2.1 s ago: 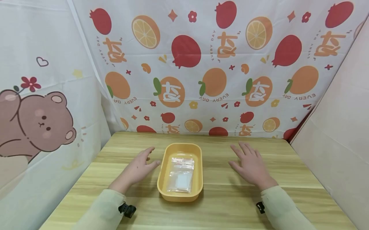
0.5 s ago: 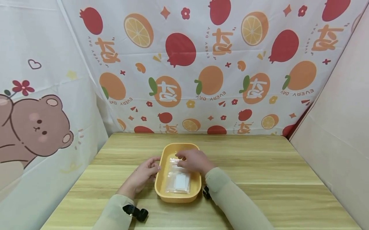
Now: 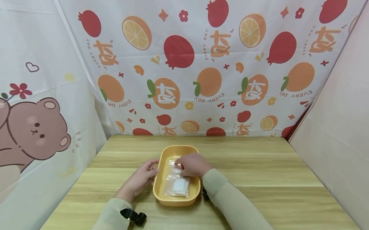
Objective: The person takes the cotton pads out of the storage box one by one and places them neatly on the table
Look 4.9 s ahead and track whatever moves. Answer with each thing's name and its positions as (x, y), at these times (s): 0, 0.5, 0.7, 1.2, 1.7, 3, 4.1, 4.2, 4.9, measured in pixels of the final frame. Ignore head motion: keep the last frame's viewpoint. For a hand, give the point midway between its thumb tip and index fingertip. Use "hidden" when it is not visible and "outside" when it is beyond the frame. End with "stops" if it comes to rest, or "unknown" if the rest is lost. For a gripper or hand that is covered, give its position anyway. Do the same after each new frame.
clear zip bag with white cotton pad: (177, 179) (177, 179) (177, 178) (176, 174) (183, 164) (211, 172) (208, 166) stops
right hand: (168, 171) (171, 171) (169, 169) (167, 165) (178, 151) (199, 163) (198, 155) (198, 154) (186, 151)

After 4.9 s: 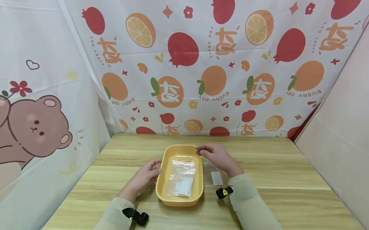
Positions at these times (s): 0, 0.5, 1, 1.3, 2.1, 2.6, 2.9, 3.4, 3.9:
clear zip bag with white cotton pad: (182, 178) (182, 178) (182, 178) (182, 178) (181, 178) (181, 176) (183, 175) (185, 160) (215, 156)
right hand: (189, 151) (176, 161) (171, 164) (169, 168) (171, 168) (169, 164) (170, 165) (181, 151) (209, 143)

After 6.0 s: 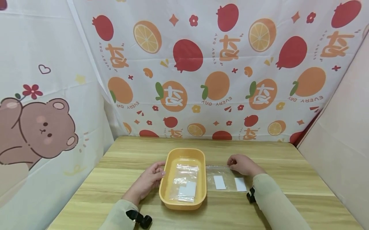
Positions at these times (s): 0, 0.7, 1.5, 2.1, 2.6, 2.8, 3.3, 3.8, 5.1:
clear zip bag with white cotton pad: (185, 182) (185, 182) (185, 182) (184, 184) (185, 183) (185, 182) (184, 181) (184, 177) (221, 169)
right hand: (220, 167) (202, 158) (176, 167) (176, 176) (178, 176) (178, 176) (176, 175) (175, 169) (213, 157)

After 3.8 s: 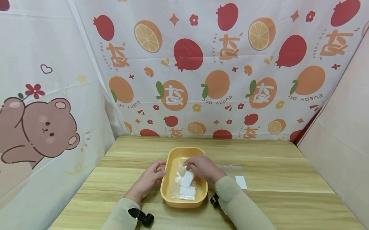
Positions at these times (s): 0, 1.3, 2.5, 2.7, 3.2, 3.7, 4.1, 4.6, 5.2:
clear zip bag with white cotton pad: (184, 175) (221, 167) (257, 178) stops
right hand: (175, 168) (213, 155) (244, 172) (244, 171) (244, 171) (244, 170) (238, 165) (212, 164) (189, 172)

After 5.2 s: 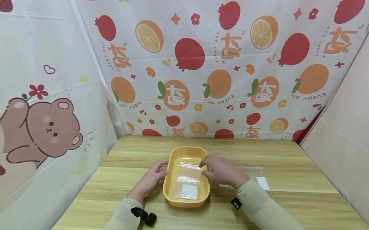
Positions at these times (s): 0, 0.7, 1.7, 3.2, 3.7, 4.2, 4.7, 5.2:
clear zip bag with white cotton pad: (188, 180) (188, 180) (185, 179) (203, 151) (237, 156) (273, 171) (288, 177) (283, 173)
right hand: (191, 172) (177, 176) (177, 166) (202, 143) (232, 144) (260, 155) (280, 172) (276, 170)

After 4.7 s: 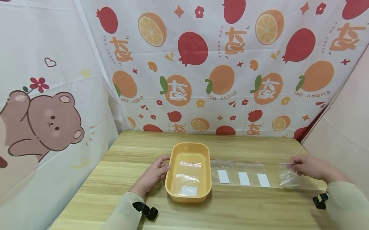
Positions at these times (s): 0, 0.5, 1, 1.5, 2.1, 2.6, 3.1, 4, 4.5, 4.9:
clear zip bag with white cotton pad: (289, 174) (285, 170) (282, 170) (298, 176) (284, 181) (280, 176) (281, 178) stops
right hand: (281, 169) (277, 168) (272, 167) (282, 161) (270, 168) (262, 164) (264, 165) (225, 153) (195, 159) (179, 165)

